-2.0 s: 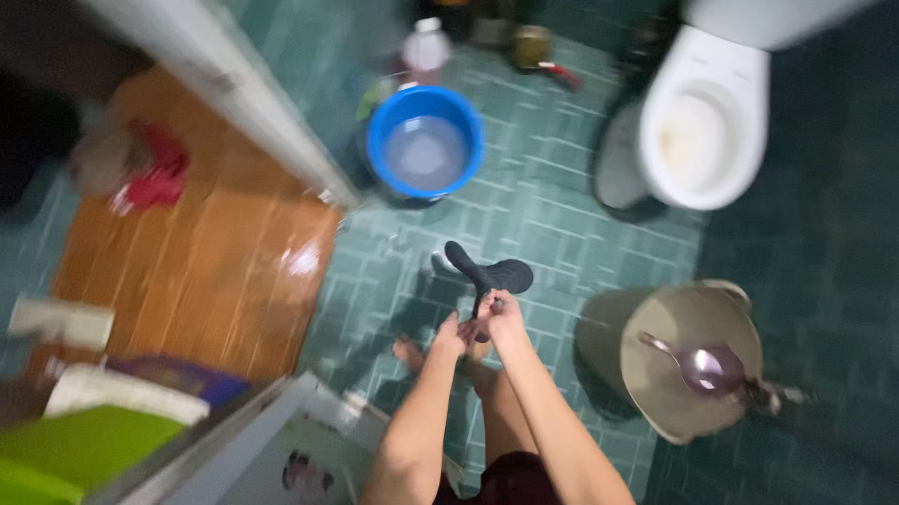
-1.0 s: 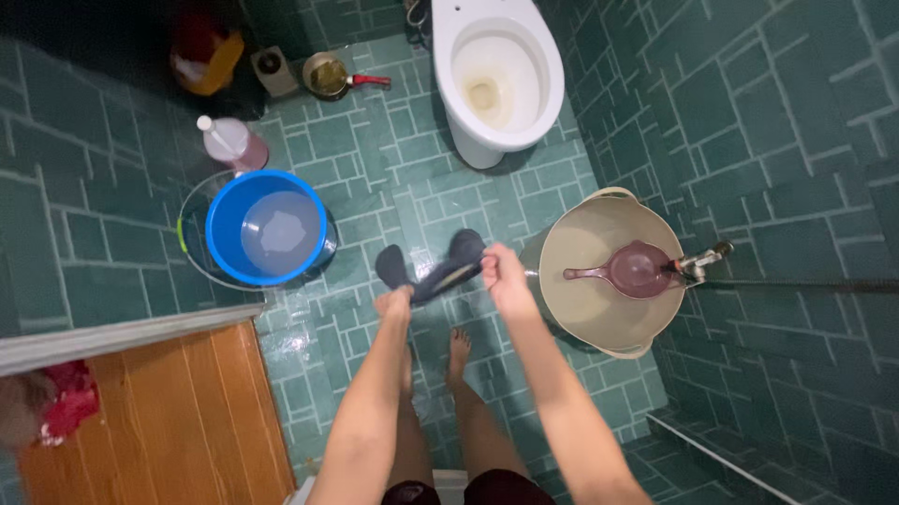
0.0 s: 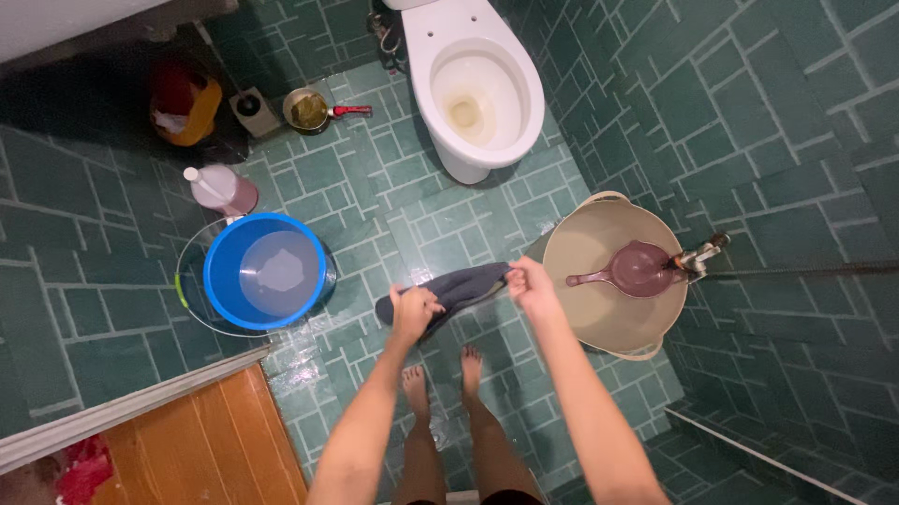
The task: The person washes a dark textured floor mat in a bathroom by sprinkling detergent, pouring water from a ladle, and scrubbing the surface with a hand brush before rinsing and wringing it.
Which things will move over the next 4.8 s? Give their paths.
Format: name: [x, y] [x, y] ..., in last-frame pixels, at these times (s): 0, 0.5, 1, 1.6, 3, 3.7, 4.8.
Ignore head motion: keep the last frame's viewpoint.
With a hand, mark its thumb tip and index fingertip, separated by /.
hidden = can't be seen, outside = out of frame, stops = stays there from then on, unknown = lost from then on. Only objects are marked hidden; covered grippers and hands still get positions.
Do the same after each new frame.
dark textured floor mat: [452, 290] [453, 253] [451, 256] [451, 248] [420, 236] [394, 232] hidden
purple plastic water ladle: [639, 269] [639, 269] [639, 269] [639, 269] [524, 194] [540, 229] hidden
left hand: [437, 304]/[436, 302] [392, 286]/[392, 276] [428, 348]/[418, 318] [444, 300]/[442, 283] [473, 223]/[478, 221] [409, 222]/[404, 215] outside
right hand: [511, 260]/[523, 265] [490, 269]/[492, 276] [502, 308]/[507, 304] [585, 273]/[588, 276] [533, 290]/[538, 275] [492, 231]/[499, 222] outside

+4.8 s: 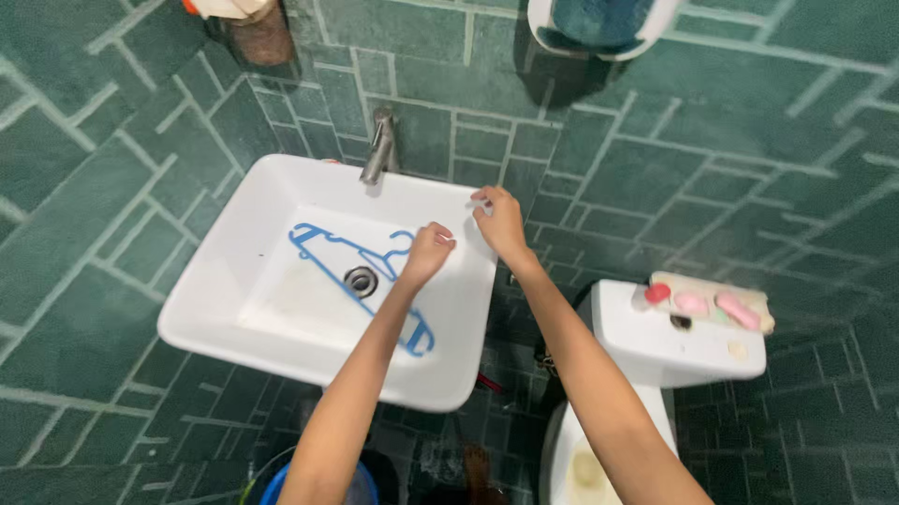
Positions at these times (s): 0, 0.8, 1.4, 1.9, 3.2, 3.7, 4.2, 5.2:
red and white detergent sachet: hidden hidden hidden hidden hidden hidden [437, 211] outside
small red wrapper strip: hidden hidden [410, 189] [418, 177] [442, 271] [442, 271] [442, 271] hidden
left hand: [450, 243]/[446, 236] [416, 213]/[405, 212] [409, 213]/[402, 215] [411, 220]/[412, 225] [421, 210]/[420, 212] [421, 175]/[418, 169] [434, 181]/[433, 177] outside
right hand: [477, 210]/[474, 198] [459, 158]/[447, 179] [410, 195]/[407, 191] [417, 177]/[415, 177] [418, 176]/[423, 171] [427, 175]/[429, 172] [456, 172]/[451, 156] outside

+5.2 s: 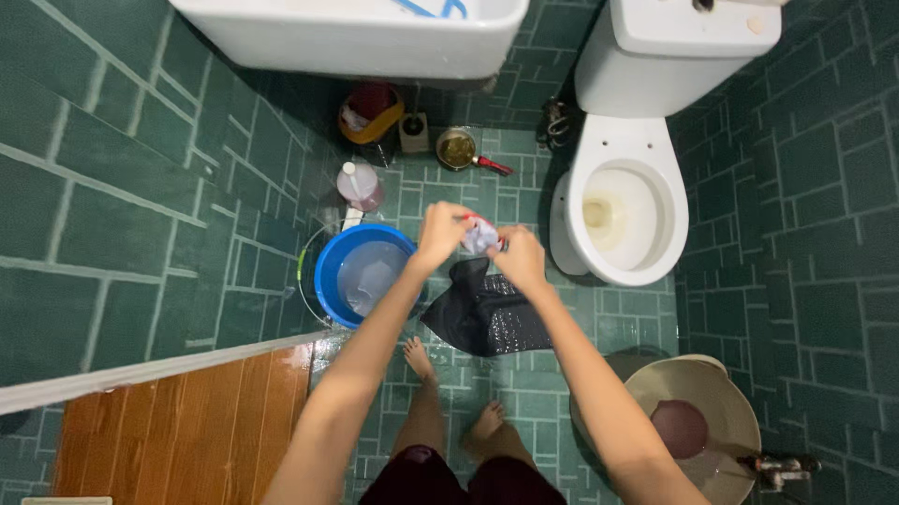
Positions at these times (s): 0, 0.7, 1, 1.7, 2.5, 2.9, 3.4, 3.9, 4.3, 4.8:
purple plastic water ladle: [678, 428] [678, 428] [678, 428] [678, 428] [678, 428] [678, 428] [644, 408] [635, 412] [657, 412] [712, 354]
red and white detergent sachet: [479, 234] [474, 259] [442, 239] [431, 221] [487, 254] [548, 329] [529, 316] stops
white scrub brush with blue bristles: [351, 219] [351, 219] [351, 219] [371, 228] [410, 219] [526, 260] [564, 291] [602, 303] [614, 302] [604, 300]
left hand: [470, 221]/[473, 217] [424, 247]/[423, 241] [385, 211]/[380, 210] [378, 228]/[375, 237] [440, 217]/[434, 222] [534, 264]/[533, 263] [578, 291]/[570, 286] [603, 300]/[595, 299] [614, 301]/[615, 292] [608, 303]/[607, 299]
right hand: [489, 250]/[495, 237] [486, 269]/[490, 268] [454, 248]/[458, 250] [440, 232]/[440, 225] [499, 267]/[497, 266] [564, 328]/[566, 327] [603, 399]/[606, 398] [624, 403]/[631, 394] [679, 432]/[664, 428] [703, 389]/[700, 386]

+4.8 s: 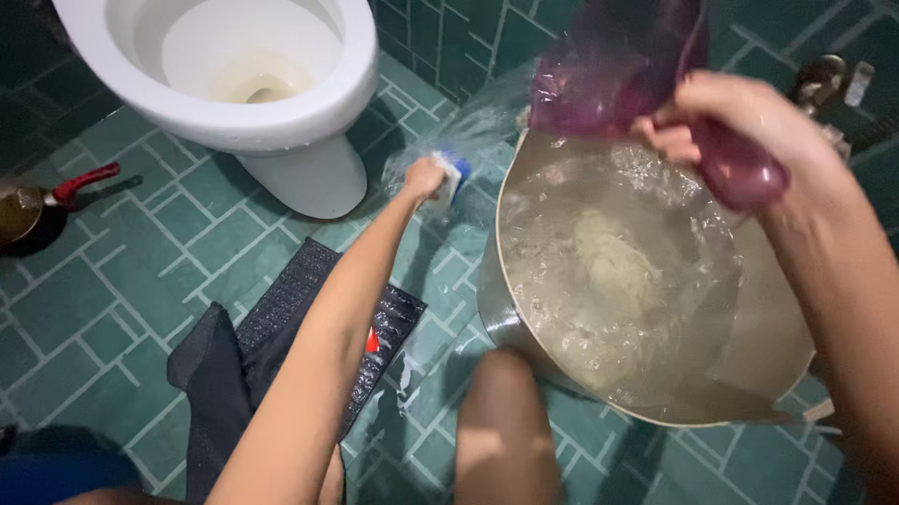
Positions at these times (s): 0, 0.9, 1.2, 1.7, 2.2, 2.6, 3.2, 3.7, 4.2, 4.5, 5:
dark textured floor mat: [278, 358] [278, 358] [278, 358] [298, 317] [303, 335] [318, 342] [266, 294] [257, 297] stops
purple plastic water ladle: [621, 70] [668, 33] [590, 218] [273, 168] stops
red and white detergent sachet: [371, 339] [371, 339] [371, 339] [371, 339] [371, 339] [371, 339] [371, 339] [242, 297] outside outside outside
white scrub brush with blue bristles: [447, 180] [448, 146] [279, 162] stops
left hand: [445, 177]/[442, 174] [450, 156]/[446, 151] [420, 238]/[413, 213] [229, 401]/[188, 409] [224, 470]/[225, 485] [225, 402]/[200, 416] [207, 339]/[160, 352] [271, 358]/[250, 361] [221, 239]/[227, 230] [88, 204]/[84, 189] outside
right hand: [666, 111]/[653, 114] [628, 157]/[650, 126] [597, 295]/[618, 279] [375, 239]/[390, 230] [450, 298]/[458, 293] [363, 205]/[381, 198] [355, 200]/[347, 196] [368, 274]/[373, 266] [269, 243]/[266, 223] [162, 217]/[160, 210] [82, 242]/[90, 228]

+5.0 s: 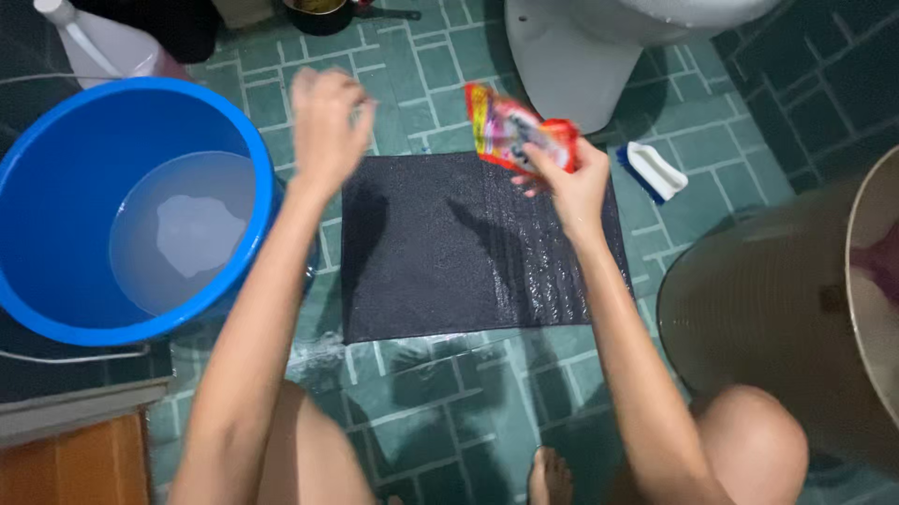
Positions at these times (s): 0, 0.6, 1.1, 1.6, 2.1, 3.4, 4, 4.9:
red and white detergent sachet: [520, 133] [511, 97] [438, 184] [458, 194] [485, 188] [644, 117] [572, 178] [573, 184]
left hand: [367, 112]/[359, 107] [312, 142]/[289, 124] [309, 137]/[290, 128] [306, 133]/[297, 129] [453, 179]/[446, 143] [477, 151]/[471, 137] [473, 167]/[469, 167] [558, 193]/[566, 151]
right hand: [537, 144]/[538, 134] [508, 142]/[513, 130] [460, 190]/[460, 175] [478, 192]/[477, 199] [494, 180]/[494, 175] [633, 132]/[641, 139] [567, 189]/[579, 190] [596, 166]/[598, 160]

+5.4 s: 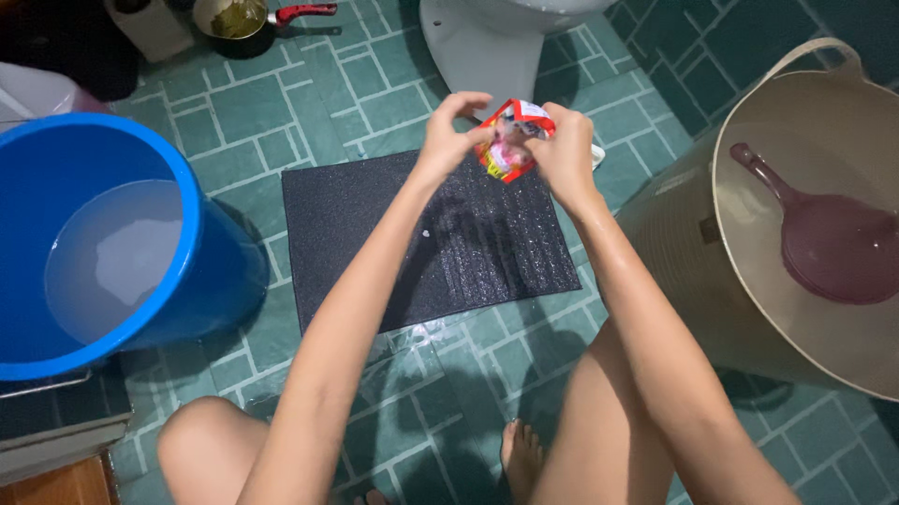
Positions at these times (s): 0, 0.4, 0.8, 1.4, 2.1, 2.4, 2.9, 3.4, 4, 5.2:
purple plastic water ladle: [839, 248] [839, 248] [839, 248] [839, 248] [811, 209] [799, 118] [605, 149] [682, 117] [620, 86] [443, 135]
red and white detergent sachet: [513, 140] [487, 146] [481, 160] [232, 202] [260, 189] stops
left hand: [490, 135]/[486, 102] [437, 122]/[435, 112] [441, 167]/[420, 150] [214, 188]/[212, 185] [344, 228]/[341, 221] [422, 232]/[418, 213] [444, 223]/[446, 221] [509, 155]/[516, 157] [511, 191]/[515, 190] [425, 221]/[426, 214]
right hand: [522, 136]/[534, 127] [518, 162]/[512, 141] [489, 171]/[494, 158] [785, 126]/[798, 119] [738, 204]/[734, 204] [739, 197]/[730, 198] [698, 193]/[686, 202] [781, 156]/[768, 162] [708, 107]/[700, 109] [545, 152]/[543, 162]

